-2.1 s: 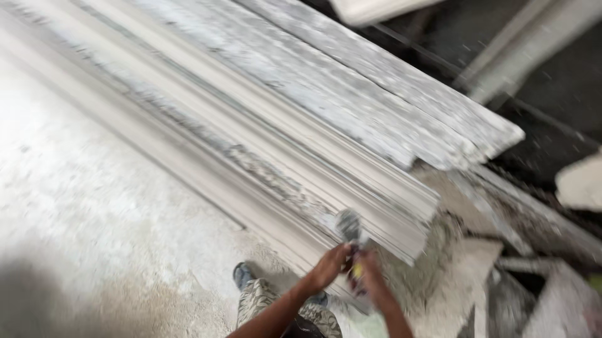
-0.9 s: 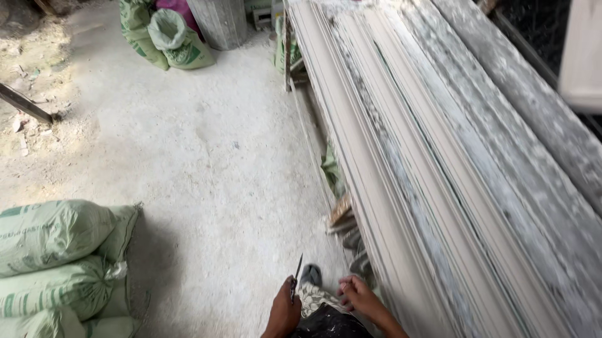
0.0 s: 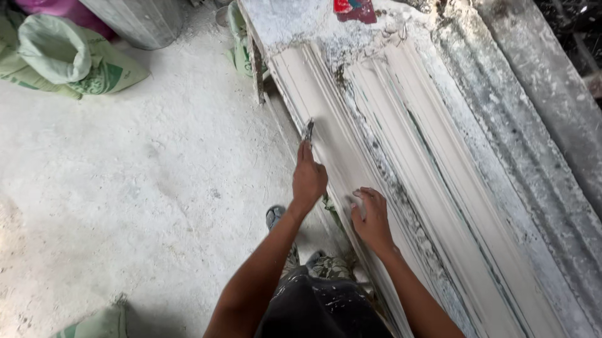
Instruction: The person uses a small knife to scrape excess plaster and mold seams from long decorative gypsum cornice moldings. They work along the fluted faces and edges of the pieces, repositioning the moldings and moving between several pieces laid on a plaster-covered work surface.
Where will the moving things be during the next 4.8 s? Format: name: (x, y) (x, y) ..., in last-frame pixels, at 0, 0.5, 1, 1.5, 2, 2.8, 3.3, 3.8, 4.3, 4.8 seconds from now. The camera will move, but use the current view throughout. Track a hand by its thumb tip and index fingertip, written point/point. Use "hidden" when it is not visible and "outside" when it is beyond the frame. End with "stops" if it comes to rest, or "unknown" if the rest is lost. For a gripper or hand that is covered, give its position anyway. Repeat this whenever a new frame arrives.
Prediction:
small putty knife with purple and yellow handle: (309, 137) (326, 149) (319, 139) (307, 124) (301, 121) (283, 115) (299, 153) (306, 136) (312, 153) (325, 181)
left hand: (317, 168)/(308, 142) (351, 173)/(325, 154) (336, 172)/(317, 146) (317, 157)/(306, 135) (304, 137)/(292, 114) (288, 127)/(277, 114) (279, 157)/(291, 154) (287, 129)/(294, 135) (298, 146)/(306, 154) (309, 172)/(318, 179)
right hand: (355, 206)/(356, 194) (353, 197)/(356, 180) (349, 197)/(354, 180) (340, 186)/(345, 169) (337, 180)/(341, 162) (340, 186)/(344, 170) (341, 183)/(348, 166) (360, 299)/(386, 302) (365, 287)/(389, 300) (364, 300)/(392, 306)

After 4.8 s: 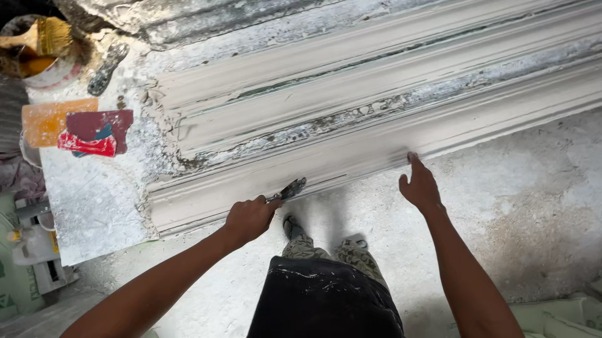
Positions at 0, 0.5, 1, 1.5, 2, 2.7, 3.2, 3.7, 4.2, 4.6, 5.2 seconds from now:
small putty knife with purple and yellow handle: (284, 193) (471, 135) (485, 129) outside outside outside outside outside outside outside outside
left hand: (273, 210)/(281, 200) (464, 152)/(460, 154) (480, 141)/(475, 139) outside outside outside outside outside outside outside outside
right hand: (401, 174)/(410, 149) (473, 164)/(486, 148) (557, 188)/(561, 178) outside outside outside outside outside outside outside outside

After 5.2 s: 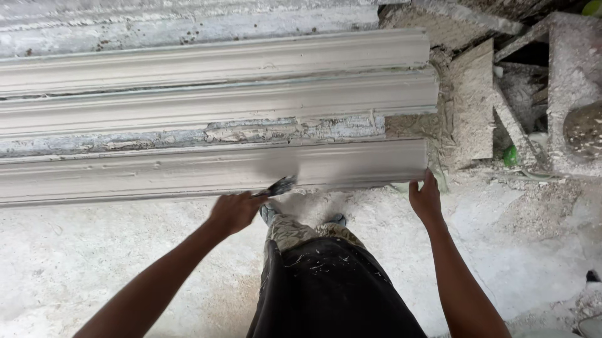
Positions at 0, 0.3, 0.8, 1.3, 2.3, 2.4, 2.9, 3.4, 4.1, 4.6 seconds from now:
small putty knife with purple and yellow handle: (272, 191) (294, 188) (319, 185) (320, 181) (366, 186) (387, 186) (405, 194) (294, 203) (167, 252) (37, 277)
left hand: (265, 206)/(275, 196) (278, 205)/(284, 195) (314, 198)/(320, 192) (305, 193)/(309, 187) (361, 202)/(369, 195) (369, 202)/(377, 196) (398, 209)/(407, 202) (304, 195)/(308, 199) (174, 263)/(170, 258) (30, 284)/(51, 277)
right hand: (411, 176)/(427, 162) (414, 175)/(428, 162) (418, 181)/(428, 166) (417, 179)/(428, 164) (419, 187)/(426, 168) (422, 185)/(424, 166) (440, 188)/(445, 173) (375, 216)/(376, 208) (203, 233)/(219, 235) (58, 250)/(66, 247)

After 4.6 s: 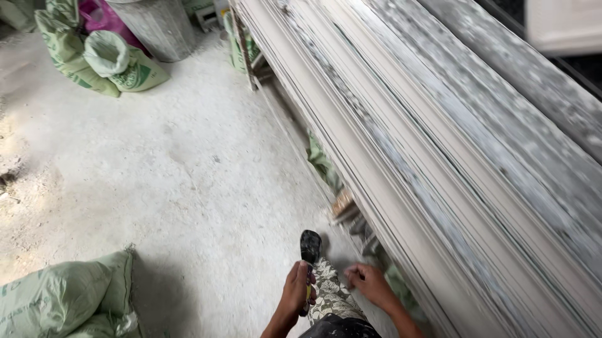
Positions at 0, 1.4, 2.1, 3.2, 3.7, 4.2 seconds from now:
small putty knife with purple and yellow handle: (309, 264) (323, 63) (336, 47) (333, 34) (320, 36) (361, 88)
left hand: (303, 263)/(311, 274) (309, 53)/(314, 39) (326, 48)/(326, 47) (324, 34)/(329, 37) (312, 23)/(323, 31) (354, 80)/(357, 84)
right hand: (342, 271)/(341, 270) (321, 70)/(329, 63) (336, 47)/(338, 48) (318, 77)/(331, 70) (361, 148)/(380, 159) (357, 147)/(374, 162)

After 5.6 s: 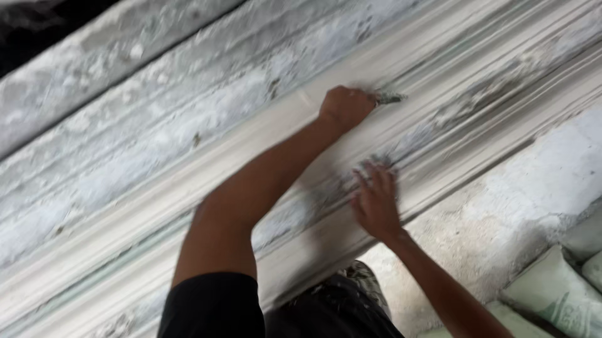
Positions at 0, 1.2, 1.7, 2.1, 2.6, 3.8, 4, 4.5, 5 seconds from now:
small putty knife with purple and yellow handle: (384, 100) outside outside (393, 137) (327, 309) outside outside outside outside
left hand: (362, 103)/(364, 105) (515, 6)/outside outside (419, 150)/(413, 157) (350, 309)/(349, 305) outside outside outside outside
right hand: (355, 195)/(356, 172) (566, 31)/(585, 7) (562, 36)/(579, 11) (495, 9)/outside (320, 217)/(303, 217) outside outside outside (25, 337)/(0, 330)

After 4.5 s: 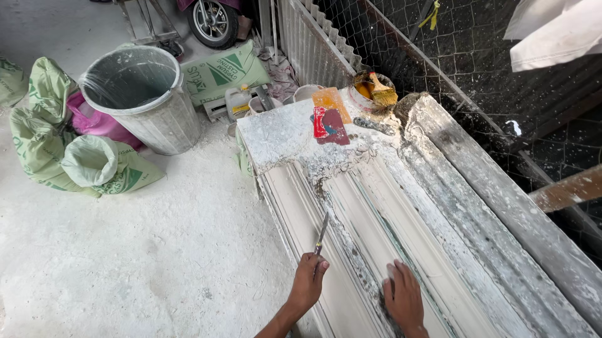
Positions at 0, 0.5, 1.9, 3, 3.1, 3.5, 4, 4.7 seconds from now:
small putty knife with purple and yellow handle: (320, 241) (323, 234) (348, 225) (319, 204) (322, 237) (337, 227) (340, 221) (346, 242)
left hand: (325, 262)/(325, 263) (330, 243)/(318, 223) (360, 248)/(342, 231) (322, 215)/(315, 206) (323, 252)/(319, 241) (323, 235)/(330, 222) (322, 214)/(332, 221) (328, 237)/(336, 242)
right hand: (387, 278)/(391, 264) (385, 280)/(393, 263) (383, 281)/(393, 265) (383, 280)/(392, 264) (383, 280)/(392, 265) (388, 286)/(398, 271) outside outside

